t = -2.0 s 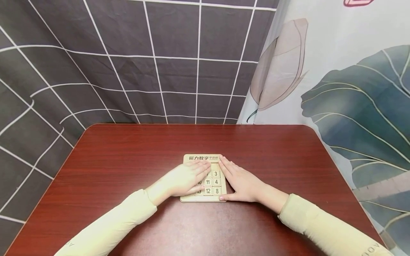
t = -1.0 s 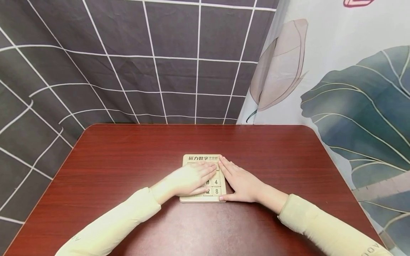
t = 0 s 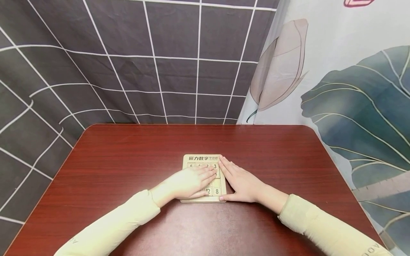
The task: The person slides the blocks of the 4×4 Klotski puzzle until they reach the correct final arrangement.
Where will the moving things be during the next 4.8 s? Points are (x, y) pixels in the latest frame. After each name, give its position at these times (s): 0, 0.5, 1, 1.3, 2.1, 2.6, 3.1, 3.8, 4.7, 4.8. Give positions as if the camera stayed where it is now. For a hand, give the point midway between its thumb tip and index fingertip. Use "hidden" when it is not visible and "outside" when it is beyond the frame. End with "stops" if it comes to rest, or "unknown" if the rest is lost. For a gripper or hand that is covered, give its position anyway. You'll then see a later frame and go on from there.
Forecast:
wooden number 8 tile: (217, 191) (217, 191) (216, 183) stops
wooden number 12 tile: (208, 191) hidden hidden hidden (216, 191) stops
wooden number 15 tile: hidden hidden hidden hidden hidden (199, 191) (205, 192) stops
wooden number 14 tile: hidden hidden hidden hidden hidden hidden hidden (190, 192) (199, 191) (199, 191)
left hand: (214, 186) (214, 202) (214, 195) (212, 195) (213, 205) (200, 202) (203, 205) (190, 204) (196, 201) (193, 198)

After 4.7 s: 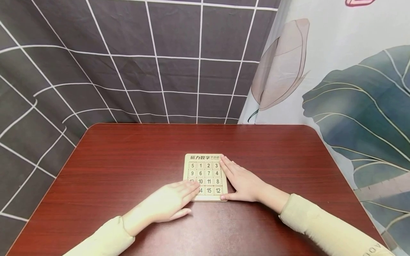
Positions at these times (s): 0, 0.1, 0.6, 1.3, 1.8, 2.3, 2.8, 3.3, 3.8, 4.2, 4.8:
wooden number 13 tile: (192, 181) (192, 182) (192, 187) (191, 190) stops
left hand: (197, 200) (194, 197) (192, 198) (191, 184) (191, 190) (194, 180) (193, 178) (196, 176) (201, 174) (193, 174) (207, 174)

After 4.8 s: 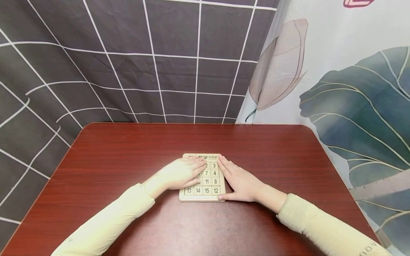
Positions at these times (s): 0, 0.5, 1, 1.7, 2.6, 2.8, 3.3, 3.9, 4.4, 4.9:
wooden number 4 tile: (215, 174) (215, 174) (215, 174) (215, 174) (214, 167) stops
left hand: (205, 174) (197, 174) (211, 173) (205, 174) (213, 178) (213, 175) (215, 191) (214, 184) (216, 200) (215, 199)

